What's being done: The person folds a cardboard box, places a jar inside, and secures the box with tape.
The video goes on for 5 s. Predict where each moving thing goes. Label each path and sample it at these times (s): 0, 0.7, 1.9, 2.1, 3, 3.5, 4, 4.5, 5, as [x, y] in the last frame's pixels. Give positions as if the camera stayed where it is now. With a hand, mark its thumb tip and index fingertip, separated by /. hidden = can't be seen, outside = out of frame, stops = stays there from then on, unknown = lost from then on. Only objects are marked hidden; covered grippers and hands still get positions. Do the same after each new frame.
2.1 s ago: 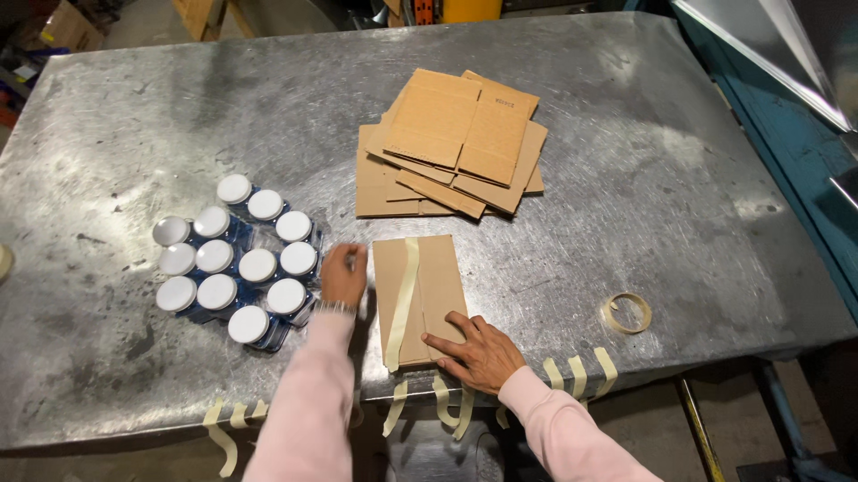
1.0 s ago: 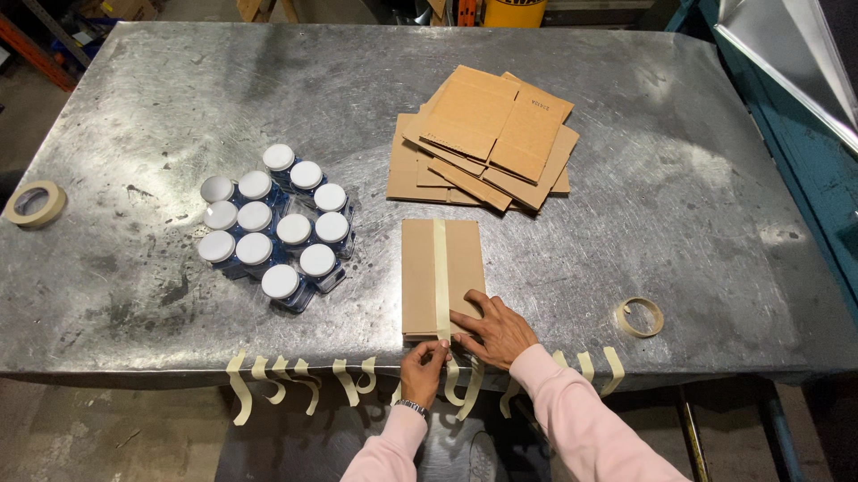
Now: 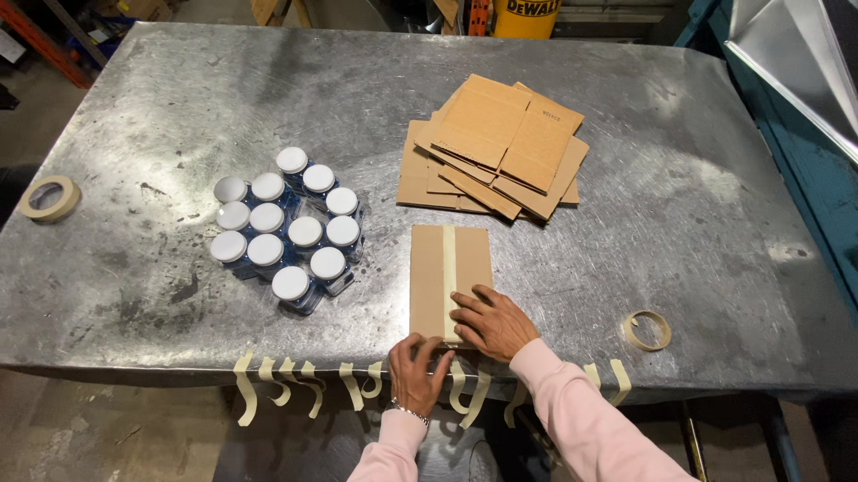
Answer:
left hand: [450, 353]/[436, 346] [450, 348]/[449, 336] [449, 348]/[448, 333] [447, 348]/[446, 332] stops
right hand: [457, 329]/[453, 314] [450, 278]/[448, 246] [440, 244]/[446, 226] [438, 254]/[446, 224] [449, 345]/[452, 295] [449, 347]/[452, 298] stops

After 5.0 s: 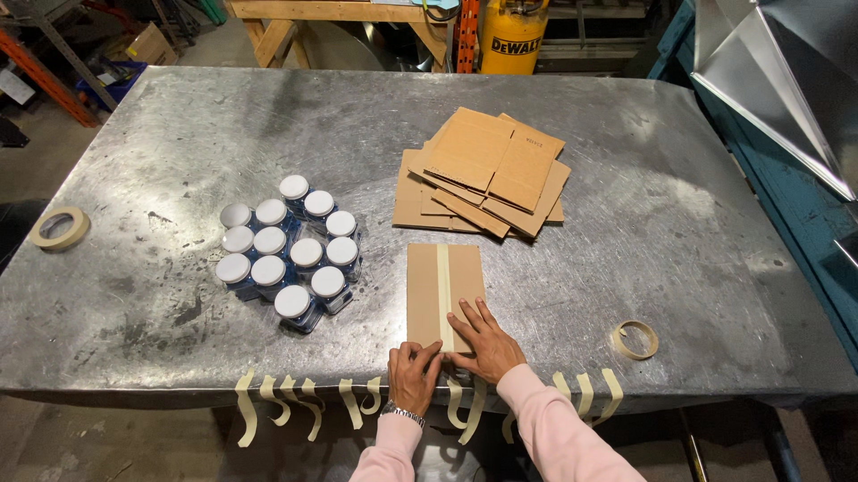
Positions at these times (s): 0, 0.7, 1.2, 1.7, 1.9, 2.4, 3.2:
taped cardboard box: [446, 300] [445, 299] [461, 299] [475, 295] [476, 295] [474, 282] [593, 277]
long masking tape strip: [444, 297] [445, 296] [461, 292] [473, 288] [473, 290] [474, 276] [599, 273]
left hand: [439, 353]/[438, 339] [435, 354]/[425, 333] [444, 340]/[414, 316] [438, 267]/[433, 242] [434, 277]/[427, 251] [426, 277]/[413, 273] [558, 301]/[537, 274]
right hand: [445, 354]/[448, 314] [475, 346]/[479, 305] [495, 322]/[513, 310] [497, 319]/[512, 327] [500, 318]/[523, 313] [516, 298]/[526, 296] [609, 318]/[621, 323]

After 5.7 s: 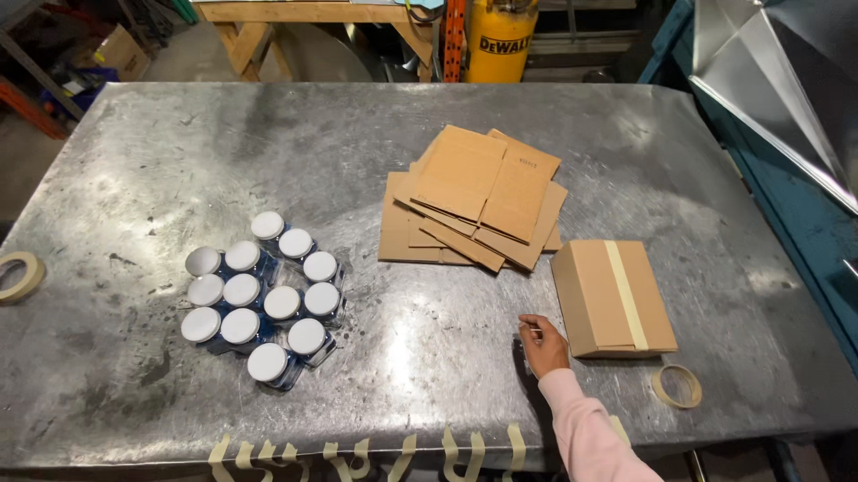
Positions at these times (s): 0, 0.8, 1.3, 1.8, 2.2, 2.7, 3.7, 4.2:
cardboard box with printed flaps: [484, 182] [484, 182] [485, 197] [470, 226] [467, 230] [460, 243] [459, 215] [456, 201]
large flattened cardboard box: [523, 252] [520, 251] [502, 254] [484, 274] [479, 287] [464, 282] [452, 216] [452, 216]
small flattened orange-brown box: [499, 134] [499, 134] [524, 150] [515, 161] stops
left hand: [378, 456]/[383, 464] [423, 391]/[423, 383] [419, 384]/[418, 377] [421, 377]/[426, 376] [423, 393]/[426, 387] [418, 393]/[421, 385] [407, 381]/[410, 376] [408, 384]/[412, 379]
right hand: [523, 329]/[522, 324] [532, 259]/[543, 257] [510, 294]/[522, 283] [506, 319]/[512, 309] [507, 328]/[518, 314] [526, 328]/[546, 319] [476, 251]/[482, 256] [456, 243]/[461, 247]

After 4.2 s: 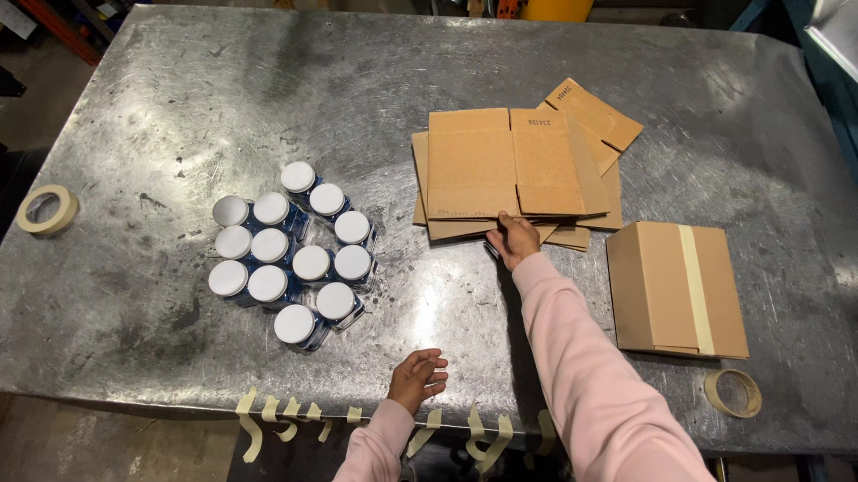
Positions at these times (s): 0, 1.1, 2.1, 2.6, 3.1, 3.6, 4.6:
cardboard box with printed flaps: [504, 163] [491, 331] [496, 318] [501, 321] [471, 304] [477, 312] [507, 317]
left hand: [435, 358]/[438, 353] [417, 354]/[398, 327] [428, 370]/[428, 335] [432, 366]/[432, 330] [399, 331]/[403, 315] [428, 354]/[423, 327] [415, 351]/[405, 341]
right hand: [499, 212]/[504, 216] [563, 390]/[570, 359] [559, 381]/[579, 341] [546, 375]/[557, 346] [535, 347]/[546, 317] [556, 296]/[559, 277] [501, 316]/[473, 296]

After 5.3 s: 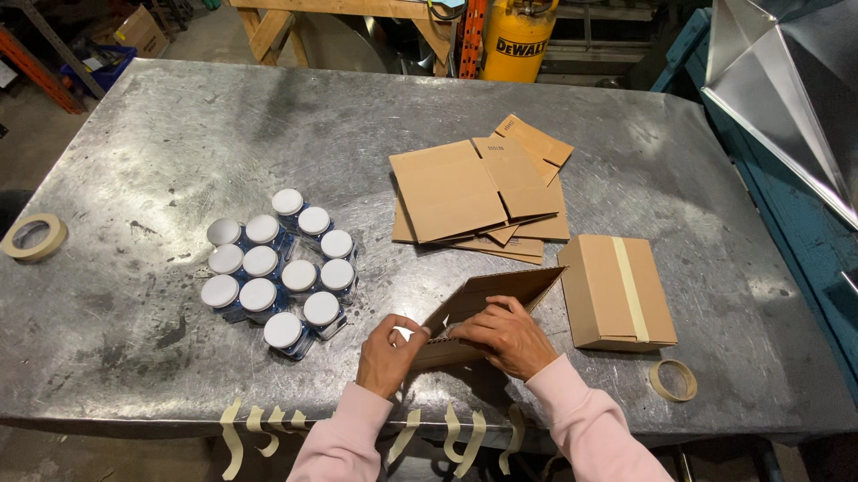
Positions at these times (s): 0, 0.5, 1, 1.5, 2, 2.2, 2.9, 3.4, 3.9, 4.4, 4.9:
cardboard box with printed flaps: [476, 319] [466, 314] [461, 310] stops
left hand: [425, 330]/[416, 338] [400, 321]/[394, 335] [386, 319]/[381, 329] [383, 322]/[377, 333] [383, 322]/[379, 332] [388, 320]/[379, 316] [418, 334]/[420, 327] [413, 335]/[414, 326] [411, 330]/[406, 330] [414, 336]/[417, 329] [417, 328]/[395, 311]
right hand: [473, 338]/[453, 331] [523, 298]/[541, 279] [550, 326]/[552, 290] [547, 321]/[554, 291] [544, 320]/[550, 294] [546, 315]/[557, 289] [506, 339]/[499, 330] [516, 335]/[503, 320] [505, 310]/[503, 295] [516, 329]/[508, 323] [499, 313]/[511, 255]

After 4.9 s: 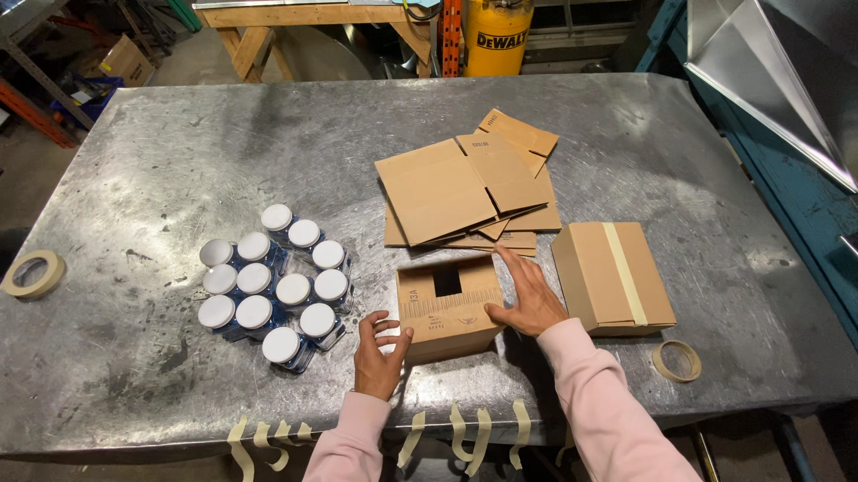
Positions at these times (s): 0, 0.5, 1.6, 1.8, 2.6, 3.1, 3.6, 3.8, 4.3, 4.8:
left hand: [410, 332]/[388, 317] [409, 330]/[391, 317] [406, 324]/[398, 323] [405, 323]/[397, 321] [397, 348]/[395, 340] outside [383, 464]/[390, 465] [392, 456]/[406, 461] [408, 463]/[403, 463] outside/[403, 481]
right hand: [491, 309]/[498, 251] [493, 329]/[489, 295] [505, 338]/[499, 310] [503, 337]/[498, 312] [500, 334]/[490, 309] [499, 341]/[488, 310] [498, 335]/[486, 309] stops

